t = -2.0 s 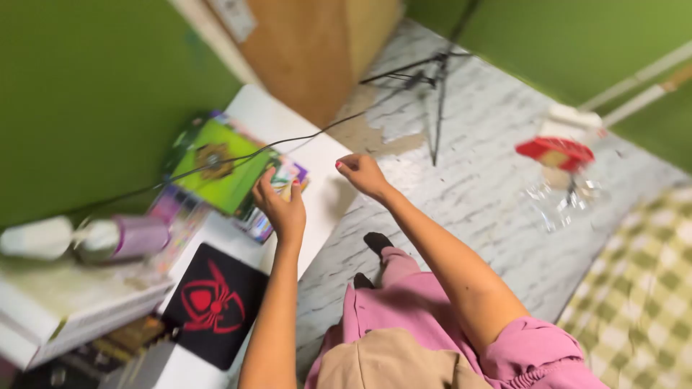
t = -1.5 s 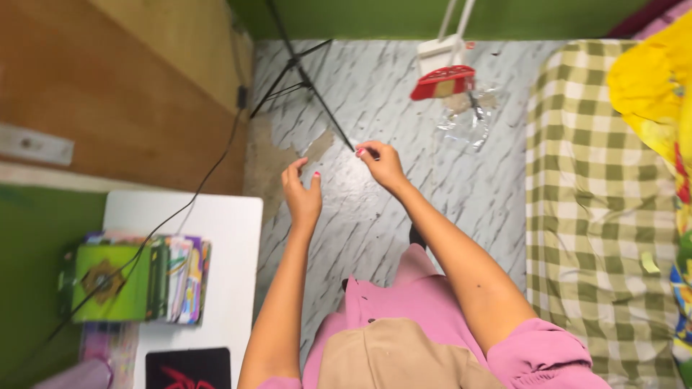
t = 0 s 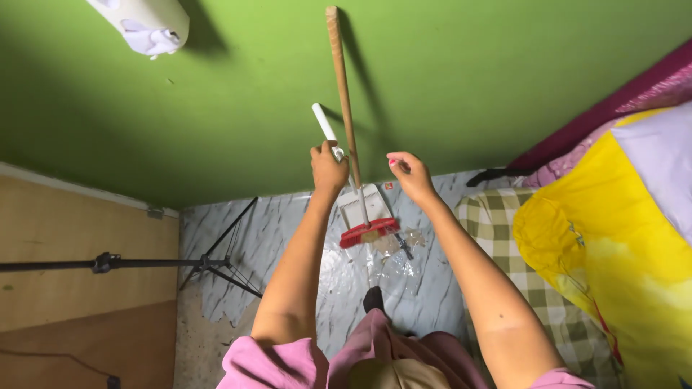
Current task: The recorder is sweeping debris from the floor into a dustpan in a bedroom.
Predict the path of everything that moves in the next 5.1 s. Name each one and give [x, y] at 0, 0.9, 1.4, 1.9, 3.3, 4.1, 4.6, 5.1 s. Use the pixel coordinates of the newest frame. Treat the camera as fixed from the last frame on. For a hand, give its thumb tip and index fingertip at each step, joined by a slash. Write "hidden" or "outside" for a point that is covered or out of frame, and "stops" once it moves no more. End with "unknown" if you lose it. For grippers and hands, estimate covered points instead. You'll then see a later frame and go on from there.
red broom with wooden handle: [356, 173] [381, 196] [438, 204] [451, 227] [426, 254] [398, 269] [347, 237] [378, 278]
white long-handled dustpan: [362, 205] [362, 210] [348, 209] [358, 228] [371, 241] [327, 278] [314, 279] [315, 293]
left hand: [346, 158]/[334, 142] [339, 166]/[337, 160] [327, 190]/[327, 186] [331, 212]/[330, 208] [355, 259]/[352, 256] [287, 314]/[283, 310] [269, 327]/[267, 322] [264, 332]/[261, 327]
right hand: [390, 163]/[388, 155] [374, 177]/[377, 178] [456, 167]/[451, 183] [474, 215]/[459, 219] [433, 270]/[434, 279] [386, 297]/[387, 299] [333, 274]/[333, 259] [372, 317]/[365, 296]

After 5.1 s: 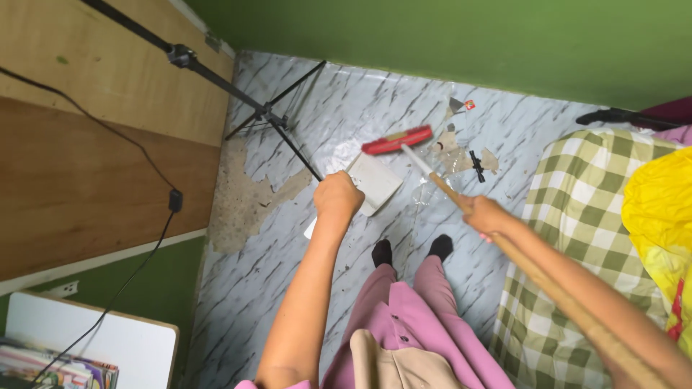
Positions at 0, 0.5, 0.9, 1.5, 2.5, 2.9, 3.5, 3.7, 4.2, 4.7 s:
red broom with wooden handle: [443, 187] [389, 156] [476, 219] [541, 194] [576, 215] [516, 273] [538, 276] [506, 299] [525, 273] [489, 293]
white long-handled dustpan: [371, 182] [373, 185] [426, 218] [465, 223] [490, 237] [484, 248] [471, 263] [471, 265] [447, 265] [442, 260]
clear plastic wrapper: [438, 182] [438, 182] [438, 182] [438, 182] [438, 182] [438, 182] [438, 182] [438, 182] [459, 274] [450, 265]
small black comb-like plastic piece: [477, 165] [477, 165] [477, 165] [477, 165] [477, 165] [475, 189] [470, 258] [468, 262] [443, 262] [437, 256]
left hand: [351, 194]/[345, 188] [359, 213]/[354, 210] [400, 231]/[392, 226] [443, 242]/[436, 237] [460, 253]/[452, 250] [460, 260]/[456, 254] [443, 286]/[440, 280] [442, 288]/[439, 281] [416, 288]/[412, 281] [413, 273]/[409, 266]
right hand: [465, 218]/[459, 194] [397, 180]/[395, 161] [494, 254]/[488, 230] [543, 220]/[537, 220] [575, 240]/[566, 233] [534, 299]/[523, 288] [544, 300]/[537, 289] [508, 325]/[502, 314] [525, 309]/[526, 288] [493, 316]/[488, 308]

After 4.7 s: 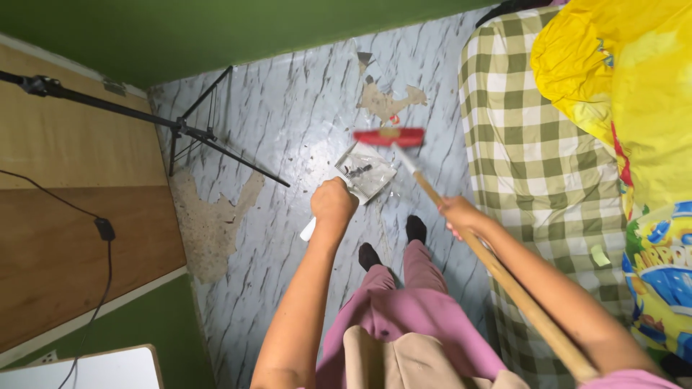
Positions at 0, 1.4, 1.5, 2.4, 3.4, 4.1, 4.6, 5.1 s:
red broom with wooden handle: [428, 189] [454, 180] [453, 184] [441, 206] [419, 254] [392, 284] [407, 230] [390, 305]
white long-handled dustpan: [364, 172] [363, 213] [363, 228] [341, 259] [328, 280] [333, 294] [340, 299] [321, 321]
clear plastic wrapper: [373, 173] [371, 200] [371, 210] [350, 237] [339, 252] [341, 260] [348, 269] [336, 291]
small black comb-like plastic piece: [359, 170] [358, 226] [357, 242] [341, 282] [327, 304] [332, 318] [339, 325] [303, 363]
left hand: [343, 194]/[340, 190] [340, 238]/[337, 234] [343, 251]/[338, 247] [332, 288]/[324, 286] [325, 308]/[320, 309] [317, 330]/[314, 327] [333, 332]/[329, 330] [320, 342]/[316, 338]
right hand: [437, 207]/[434, 204] [464, 211]/[466, 189] [454, 212]/[458, 191] [462, 232]/[452, 219] [455, 275]/[441, 259] [442, 316]/[426, 290] [415, 246]/[413, 244] [422, 321]/[410, 303]

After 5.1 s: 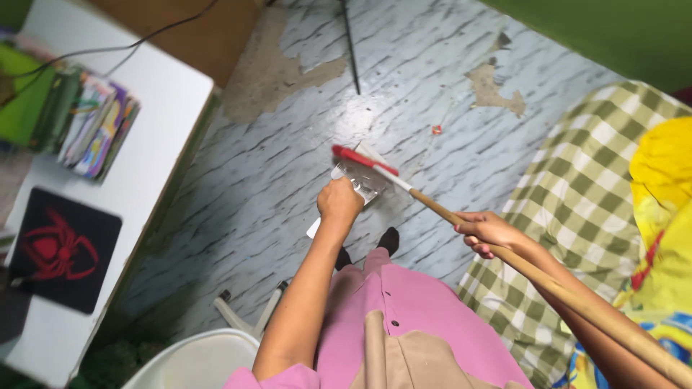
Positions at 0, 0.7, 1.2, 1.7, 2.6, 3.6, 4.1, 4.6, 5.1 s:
red broom with wooden handle: [432, 204] [324, 160] [362, 196] [469, 174] [400, 210] [343, 237] [195, 227] [226, 257] [166, 301]
white long-handled dustpan: [362, 178] [276, 187] [279, 192] [338, 189] [314, 206] [274, 255] [214, 288] [182, 307] [144, 333]
clear plastic wrapper: [370, 180] [281, 181] [287, 188] [348, 190] [322, 212] [281, 253] [223, 284] [188, 301] [149, 329]
small black comb-like plastic piece: [343, 188] [279, 196] [279, 199] [335, 198] [314, 219] [280, 266] [221, 297] [189, 313] [157, 335]
left hand: [350, 193]/[346, 190] [259, 228]/[256, 234] [267, 222]/[264, 225] [319, 227]/[312, 228] [296, 235]/[293, 236] [267, 294]/[265, 299] [210, 338]/[209, 343] [184, 347]/[186, 351] [158, 357]/[163, 363]
right hand: [457, 229]/[447, 216] [333, 176]/[335, 176] [397, 211]/[392, 206] [466, 188]/[464, 185] [419, 249]/[417, 225] [384, 262]/[375, 243] [220, 245]/[214, 227] [260, 268]/[246, 256] [192, 302]/[169, 297]

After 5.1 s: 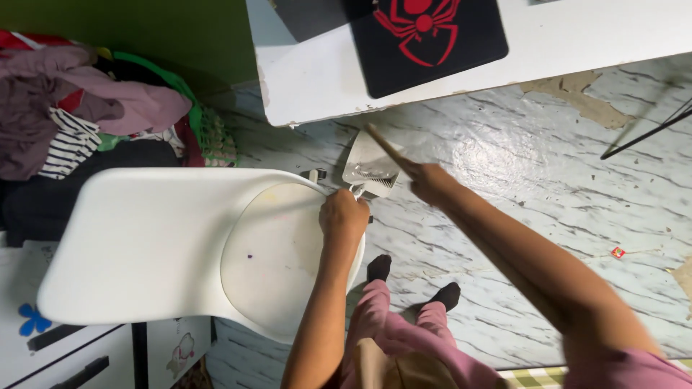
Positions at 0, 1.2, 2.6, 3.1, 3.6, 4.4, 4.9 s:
red broom with wooden handle: [395, 157] [452, 204] [523, 164] [490, 244] outside [670, 376] outside
white long-handled dustpan: [372, 165] [392, 171] [442, 195] [459, 208] [477, 311] outside outside
clear plastic wrapper: [379, 168] [399, 172] [450, 200] [465, 214] [478, 323] outside outside
small black comb-like plastic piece: [378, 179] [396, 183] [439, 210] [454, 224] [502, 294] outside outside
left hand: [362, 198]/[353, 205] [387, 197]/[380, 199] [428, 231]/[418, 229] [443, 244]/[433, 240] [459, 316]/[447, 307] outside outside
right hand: [418, 185]/[398, 156] [473, 245]/[468, 223] [518, 192]/[519, 185] [493, 270]/[482, 281] outside outside/[621, 383] outside

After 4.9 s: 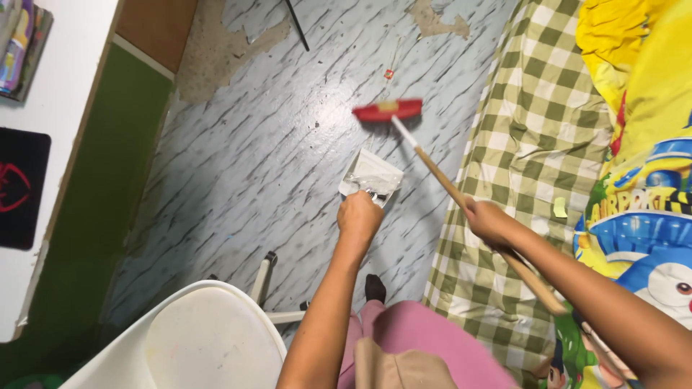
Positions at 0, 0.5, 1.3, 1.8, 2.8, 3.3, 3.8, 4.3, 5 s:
red broom with wooden handle: [435, 170] [427, 208] [452, 90] [457, 123] [431, 138] [413, 112] [398, 185] [410, 213] [407, 292]
white long-handled dustpan: [371, 177] [361, 188] [368, 133] [374, 124] [365, 127] [342, 146] [312, 197] [301, 248] [308, 270]
clear plastic wrapper: [376, 179] [368, 186] [374, 134] [384, 124] [371, 126] [348, 143] [320, 194] [308, 244] [314, 276]
small black comb-like plastic piece: [374, 193] [363, 203] [370, 147] [377, 137] [369, 140] [347, 156] [318, 207] [304, 261] [311, 282]
small red wrapper: [388, 73] [388, 73] [388, 73] [388, 73] [388, 73] [388, 73] [366, 124] [318, 231] [317, 269]
left hand: [370, 206]/[366, 207] [353, 209]/[349, 210] [357, 152]/[351, 156] [362, 146]/[353, 152] [355, 152]/[349, 157] [327, 182]/[321, 189] [298, 232]/[297, 236] [291, 283]/[288, 284] [299, 309]/[294, 312]
right hand: [466, 210]/[461, 209] [437, 238]/[440, 219] [460, 117]/[460, 112] [483, 150]/[475, 137] [459, 162]/[449, 144] [453, 143]/[436, 126] [422, 207]/[407, 191] [437, 248]/[421, 227] [436, 338]/[422, 305]

